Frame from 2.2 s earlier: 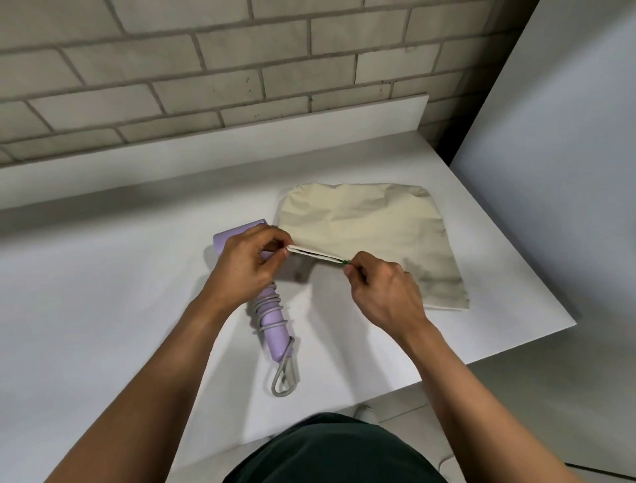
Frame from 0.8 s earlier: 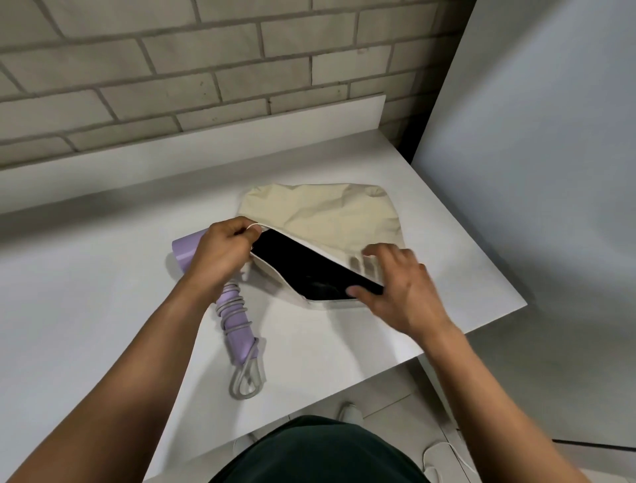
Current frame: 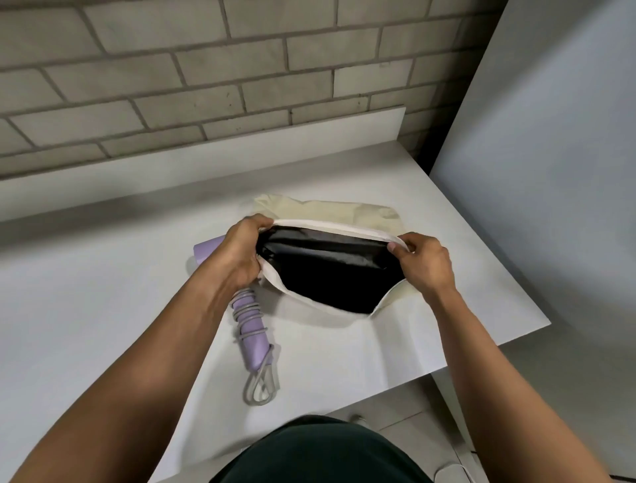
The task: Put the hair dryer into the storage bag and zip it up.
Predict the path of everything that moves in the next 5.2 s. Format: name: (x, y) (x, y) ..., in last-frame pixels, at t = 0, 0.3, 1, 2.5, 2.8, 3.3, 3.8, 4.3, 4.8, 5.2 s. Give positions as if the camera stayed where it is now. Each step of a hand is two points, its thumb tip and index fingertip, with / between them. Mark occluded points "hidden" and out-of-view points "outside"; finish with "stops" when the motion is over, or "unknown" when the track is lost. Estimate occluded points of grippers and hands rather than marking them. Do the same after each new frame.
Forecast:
cream zippered storage bag: (333, 257) (336, 256) (330, 256) (332, 256) (325, 252) (317, 243) (312, 241) (294, 241) (315, 244) (319, 245)
lilac hair dryer with wrapped cord: (243, 300) (243, 300) (243, 300) (233, 290) (235, 287) (270, 325) (319, 290) (342, 250) (353, 245) (344, 252)
left hand: (277, 223)/(277, 224) (305, 263)/(304, 245) (295, 232)/(289, 227) (273, 260)/(289, 211) (266, 255)/(283, 205) (255, 245)/(274, 200) (259, 250)/(276, 206) (267, 255)/(278, 206) (267, 294)/(295, 239) (269, 304)/(296, 250)
right hand: (395, 242)/(394, 244) (417, 232)/(413, 224) (391, 261)/(377, 256) (207, 325)/(247, 280) (226, 318)/(241, 278) (286, 371)/(278, 333) (331, 321)/(314, 317) (347, 266)/(337, 275) (338, 246)/(352, 252) (330, 247)/(358, 249)

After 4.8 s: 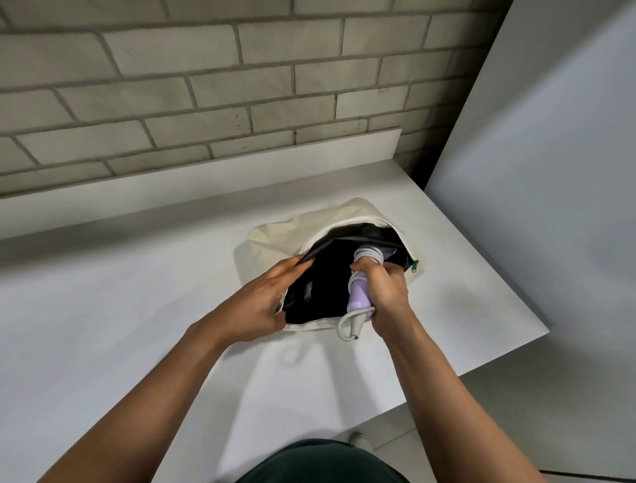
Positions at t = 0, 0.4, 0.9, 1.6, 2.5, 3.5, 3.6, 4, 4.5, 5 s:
cream zippered storage bag: (331, 261) (333, 261) (328, 261) (329, 261) (326, 261) (326, 261) (326, 262) (319, 261) (325, 276) (326, 261)
lilac hair dryer with wrapped cord: (367, 261) (356, 267) (346, 279) (338, 275) (321, 267) (284, 263) hidden hidden hidden hidden
left hand: (284, 311)/(312, 256) (286, 321)/(311, 266) (280, 316)/(301, 260) (260, 315)/(293, 267) (269, 301)/(283, 249) (266, 301)/(272, 241) (264, 304)/(275, 248) (252, 301)/(269, 253) (274, 304)/(259, 267) (239, 303)/(254, 292)
right hand: (353, 263)/(363, 267) (343, 263)/(369, 264) (336, 305)/(357, 271) (322, 309)/(310, 286) (303, 286)/(297, 274) (290, 288)/(296, 265) (292, 286)/(299, 266) (382, 303)/(358, 280) (407, 288)/(404, 279) (439, 279)/(432, 271)

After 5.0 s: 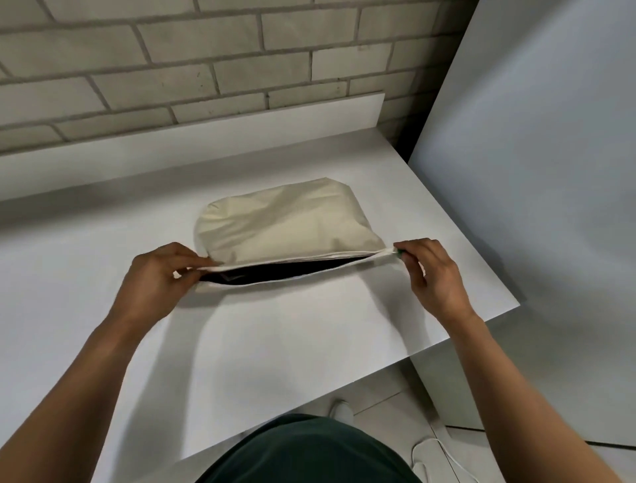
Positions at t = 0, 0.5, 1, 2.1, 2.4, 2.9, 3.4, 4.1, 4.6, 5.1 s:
cream zippered storage bag: (291, 234) (285, 254) (291, 258) (294, 269) (293, 267) (288, 270) (291, 267) (293, 257) (304, 219) (301, 163)
left hand: (200, 277)/(214, 266) (402, 287)/(377, 282) (380, 280)/(377, 270) (293, 319)/(298, 322) (213, 343)/(218, 341) (218, 323)/(227, 318) (228, 302)/(212, 282) (245, 265)/(214, 242) (260, 218)/(248, 222) (263, 163)/(248, 178)
right hand: (409, 252)/(402, 244) (400, 267)/(389, 256) (394, 282)/(392, 269) (312, 312)/(305, 306) (327, 310)/(325, 307) (330, 322)/(321, 309) (381, 271)/(377, 263) (372, 246)/(374, 231) (386, 205)/(380, 195) (352, 136)/(354, 131)

